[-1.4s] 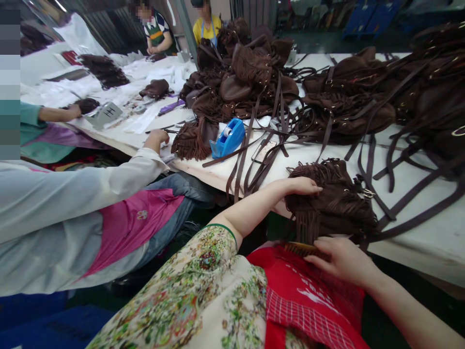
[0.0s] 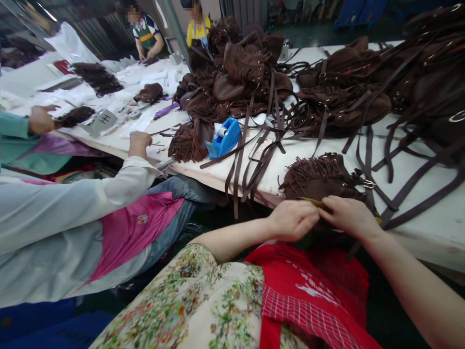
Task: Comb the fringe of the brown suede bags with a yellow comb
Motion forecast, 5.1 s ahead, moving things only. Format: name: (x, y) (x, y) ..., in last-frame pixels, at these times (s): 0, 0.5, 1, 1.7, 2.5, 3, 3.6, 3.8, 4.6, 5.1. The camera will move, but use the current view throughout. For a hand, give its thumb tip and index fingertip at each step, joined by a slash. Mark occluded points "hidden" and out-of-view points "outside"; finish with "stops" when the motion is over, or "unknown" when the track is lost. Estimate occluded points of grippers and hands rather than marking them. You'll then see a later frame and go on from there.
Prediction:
yellow comb: (317, 204) (313, 254) (343, 238) (332, 213) (331, 247) (320, 213) (317, 192) (320, 198) (302, 237) (329, 218)
brown suede fringed bag: (325, 187) (330, 204) (327, 196) (323, 196) (334, 203) (324, 177) (322, 186) (324, 189) stops
left hand: (319, 220)/(316, 227) (313, 181)/(320, 201) (341, 224)/(328, 240) (332, 282)/(316, 264) (334, 219)/(310, 220) (310, 173)/(307, 177) (308, 231)/(297, 232) (327, 179)/(338, 184) (328, 191)/(331, 192) (339, 200)/(316, 205)
right hand: (314, 209)/(325, 211) (311, 257)/(321, 262) (338, 251)/(330, 249) (335, 223)/(345, 231) (330, 262)/(328, 261) (321, 217)/(322, 222) (320, 198)/(331, 204) (318, 204)/(328, 208) (304, 244)/(311, 248) (330, 228)/(326, 231)

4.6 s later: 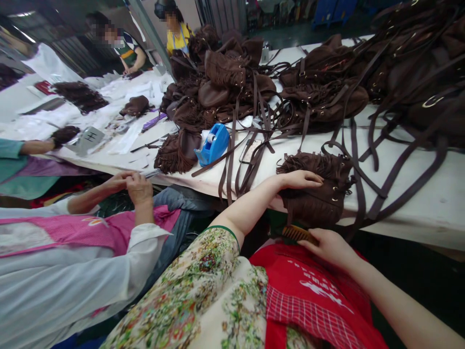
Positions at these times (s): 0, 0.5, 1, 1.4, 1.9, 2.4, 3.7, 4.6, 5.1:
yellow comb: (299, 235) (322, 213) (325, 205) (315, 211) (308, 218) (299, 232) (351, 209) (316, 232) (333, 249)
left hand: (319, 186)/(322, 186) (329, 195)/(308, 201) (301, 205)/(290, 205) (311, 204)/(313, 214) (318, 186)/(322, 199) (319, 187)/(321, 200) (328, 274)/(310, 258) (330, 189)/(333, 195) (344, 197)/(344, 199)
right hand: (301, 241)/(309, 244) (323, 223)/(321, 226) (328, 214)/(329, 218) (313, 214)/(322, 217) (313, 220)/(321, 222) (303, 235)/(310, 237) (349, 218)/(352, 220) (320, 234)/(325, 240) (330, 257)/(325, 253)

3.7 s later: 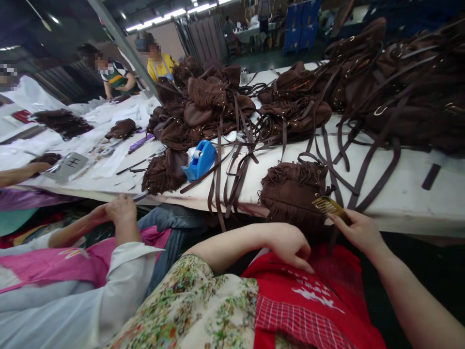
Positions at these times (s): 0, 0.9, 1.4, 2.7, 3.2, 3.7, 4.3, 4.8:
yellow comb: (331, 207) (306, 235) (320, 248) (323, 244) (327, 211) (297, 227) (293, 221) (288, 215)
left hand: (314, 273)/(299, 261) (310, 191)/(314, 196) (320, 198)/(322, 199) (313, 214)/(310, 218) (298, 230)/(298, 229) (303, 192)/(303, 193) (299, 186)/(302, 189) (292, 181)/(296, 185)
right hand: (330, 216)/(333, 218) (309, 236)/(315, 241) (317, 257)/(313, 253) (320, 257)/(316, 257) (330, 221)/(337, 227) (301, 231)/(309, 235) (301, 228)/(306, 230) (292, 223)/(302, 227)

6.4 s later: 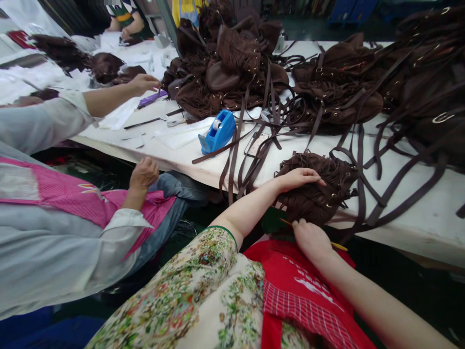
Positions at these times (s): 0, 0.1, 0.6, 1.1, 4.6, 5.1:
yellow comb: (289, 223) (289, 227) (312, 228) (310, 215) (404, 254) (379, 206)
brown suede fringed bag: hidden hidden hidden hidden (360, 214) (338, 198)
left hand: (321, 179)/(322, 184) (322, 179)/(323, 184) (330, 191)/(332, 195) (323, 200)/(311, 201) (337, 243)/(335, 237) unknown
right hand: (302, 228)/(297, 229) (303, 231)/(297, 232) (312, 241)/(311, 241) (313, 226)/(309, 225) (373, 244)/(382, 253) unknown

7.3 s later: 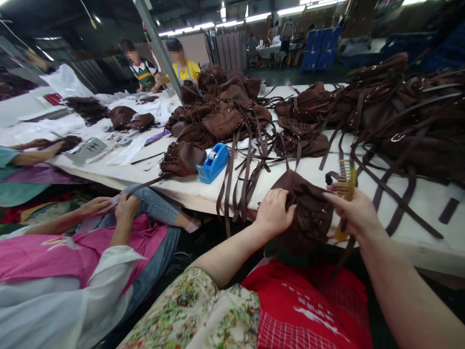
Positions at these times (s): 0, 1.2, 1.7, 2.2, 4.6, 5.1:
yellow comb: (347, 186) (306, 198) (303, 194) (312, 193) (276, 219) (347, 219)
brown suede fringed bag: (302, 210) (298, 206) (305, 203) (294, 207) (301, 201) (297, 202)
left hand: (293, 208)/(289, 197) (297, 224)/(297, 212) (299, 190)/(292, 203) (303, 203)/(310, 207) (309, 212)/(303, 214) (303, 213)/(304, 213)
right hand: (326, 195)/(329, 188) (303, 208)/(293, 200) (296, 211)/(289, 203) (315, 204)/(312, 208) (273, 234)/(274, 225) (320, 225)/(324, 224)

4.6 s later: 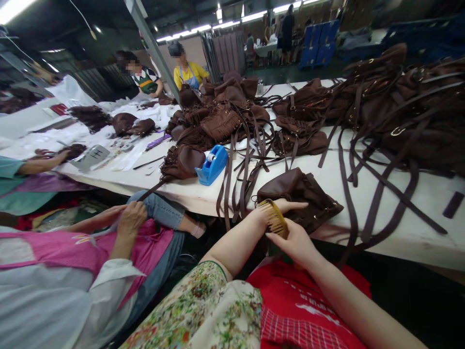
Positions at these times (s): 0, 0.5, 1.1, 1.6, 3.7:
yellow comb: (274, 218) (346, 216) (317, 216) (307, 232) (288, 235)
brown suede fringed bag: (299, 199) (296, 200) (296, 200) hidden (287, 191)
right hand: (272, 233)/(273, 224) (318, 223)/(323, 221) (303, 227)/(301, 218) (299, 242)/(299, 235) (294, 232)/(296, 246)

